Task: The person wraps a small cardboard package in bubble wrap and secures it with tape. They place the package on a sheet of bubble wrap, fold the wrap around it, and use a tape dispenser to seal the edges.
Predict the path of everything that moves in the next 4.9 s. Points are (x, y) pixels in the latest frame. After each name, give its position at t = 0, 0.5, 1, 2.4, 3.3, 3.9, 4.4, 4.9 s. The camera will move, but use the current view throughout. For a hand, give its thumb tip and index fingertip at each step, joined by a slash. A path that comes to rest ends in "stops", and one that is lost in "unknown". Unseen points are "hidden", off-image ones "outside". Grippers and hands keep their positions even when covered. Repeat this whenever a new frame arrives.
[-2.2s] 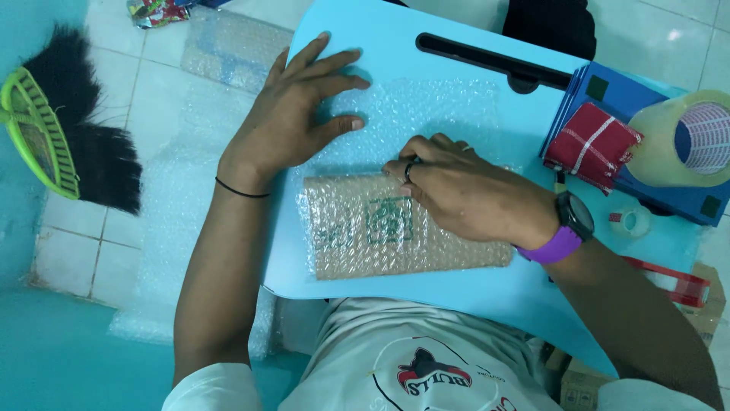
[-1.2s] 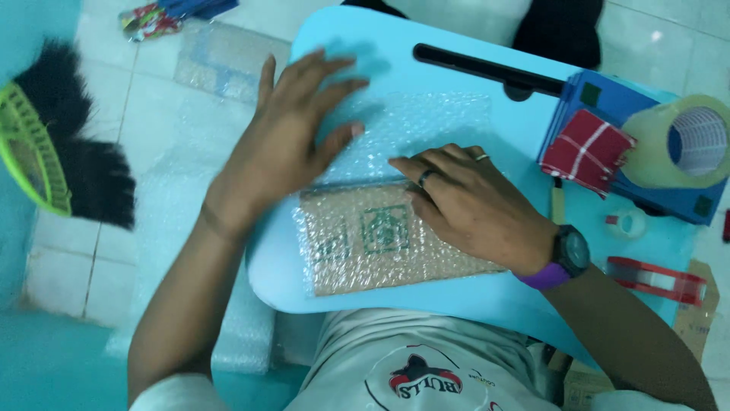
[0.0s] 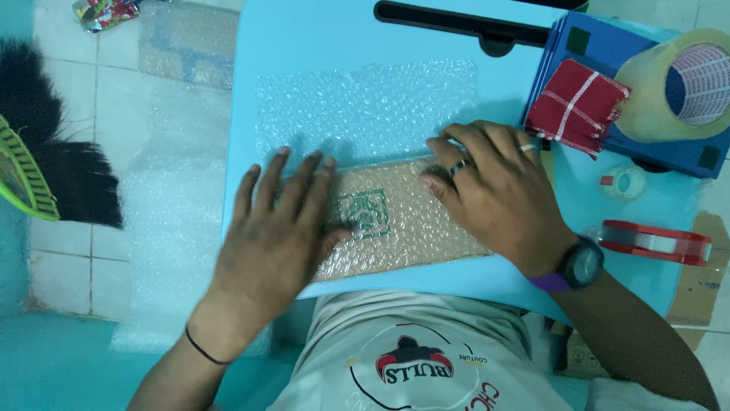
bubble-wrapped cardboard package: (394, 217) (387, 218) (385, 220) (394, 243) (399, 170) (405, 216) (398, 222) (387, 168)
left hand: (356, 234)/(335, 166) (389, 280)/(365, 192) (366, 230)/(346, 167) (320, 325)/(354, 268) (294, 216)/(283, 193) (280, 248)/(299, 208) (275, 267)/(293, 220) (280, 215)/(277, 197)
right hand: (421, 187)/(435, 149) (398, 256)/(404, 178) (390, 304)/(377, 222) (409, 310)/(411, 245) (514, 179)/(536, 131) (518, 211)/(512, 178) (504, 220)/(505, 187) (488, 190)/(525, 140)

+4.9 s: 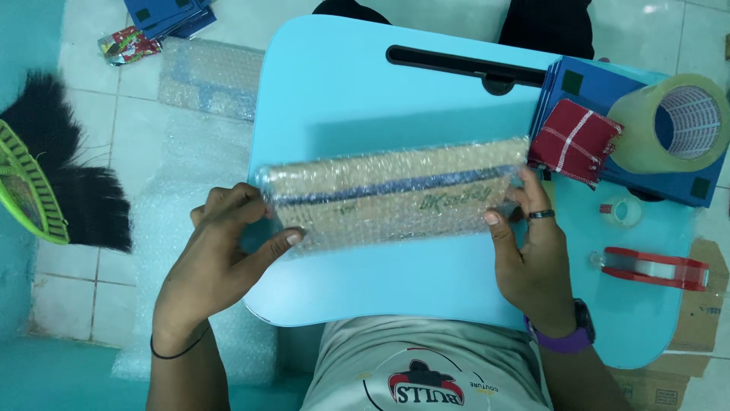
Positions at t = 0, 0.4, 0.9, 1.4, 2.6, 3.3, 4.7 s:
bubble-wrapped cardboard package: (396, 196) (394, 191) (396, 188) (402, 213) (435, 189) (439, 198) (449, 194)
left hand: (295, 241)/(291, 224) (295, 239)/(277, 210) (409, 241)/(432, 198) (391, 234)/(443, 221) (437, 225)/(427, 155) (441, 190)/(448, 127) (402, 60)/(417, 56)
right hand: (492, 218)/(525, 171) (494, 212)/(508, 178) (469, 252)/(474, 216) (495, 271)/(500, 225) (476, 208)/(480, 163) (457, 212)/(487, 147) (466, 212)/(488, 147)

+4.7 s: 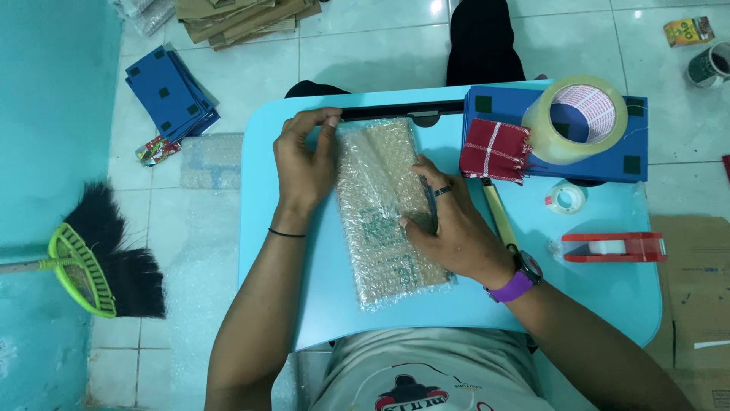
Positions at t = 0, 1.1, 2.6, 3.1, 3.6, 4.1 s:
left hand: (331, 119)/(342, 113) (310, 111)/(309, 99) (362, 189)/(371, 143) (373, 223)/(376, 156) (373, 225)/(377, 154) (376, 224)/(380, 151)
right hand: (406, 223)/(411, 168) (407, 223)/(410, 171) (393, 210)/(385, 195) (391, 212)/(388, 195) (382, 204)/(394, 207) (384, 216)/(391, 197)

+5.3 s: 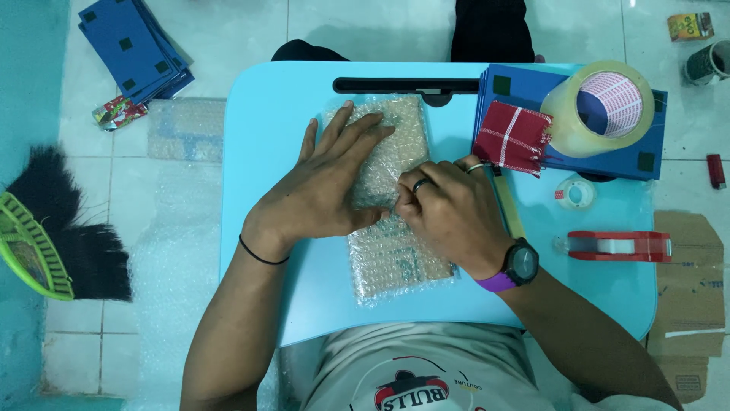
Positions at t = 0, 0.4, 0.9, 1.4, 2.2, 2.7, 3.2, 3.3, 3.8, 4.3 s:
red tape dispenser: (618, 247) (618, 247) (618, 247) (618, 247) (618, 247) (618, 247) (618, 247) (618, 247) (619, 250) (496, 257)
left hand: (384, 218)/(393, 130) (384, 217)/(394, 128) (384, 217)/(394, 128) (388, 195)/(389, 118) (421, 180)/(435, 127) (422, 195)/(443, 143) (398, 171)/(415, 144) (398, 171)/(415, 144) (416, 188)/(426, 160) (516, 295)/(528, 211)
right hand: (404, 189)/(409, 190) (404, 204)/(391, 186) (413, 200)/(390, 186) (418, 195)/(389, 178) (418, 222)/(421, 173) (491, 231)/(501, 215) outside outside (632, 272)/(642, 235) (506, 268)/(519, 238)

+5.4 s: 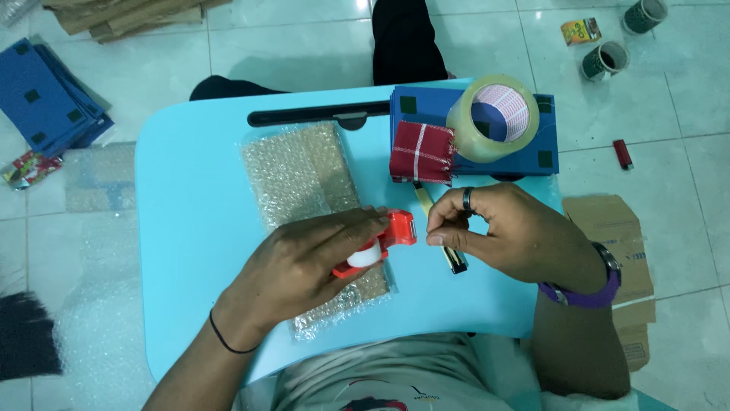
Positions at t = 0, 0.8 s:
left hand: (373, 270)/(381, 227) (375, 292)/(374, 233)

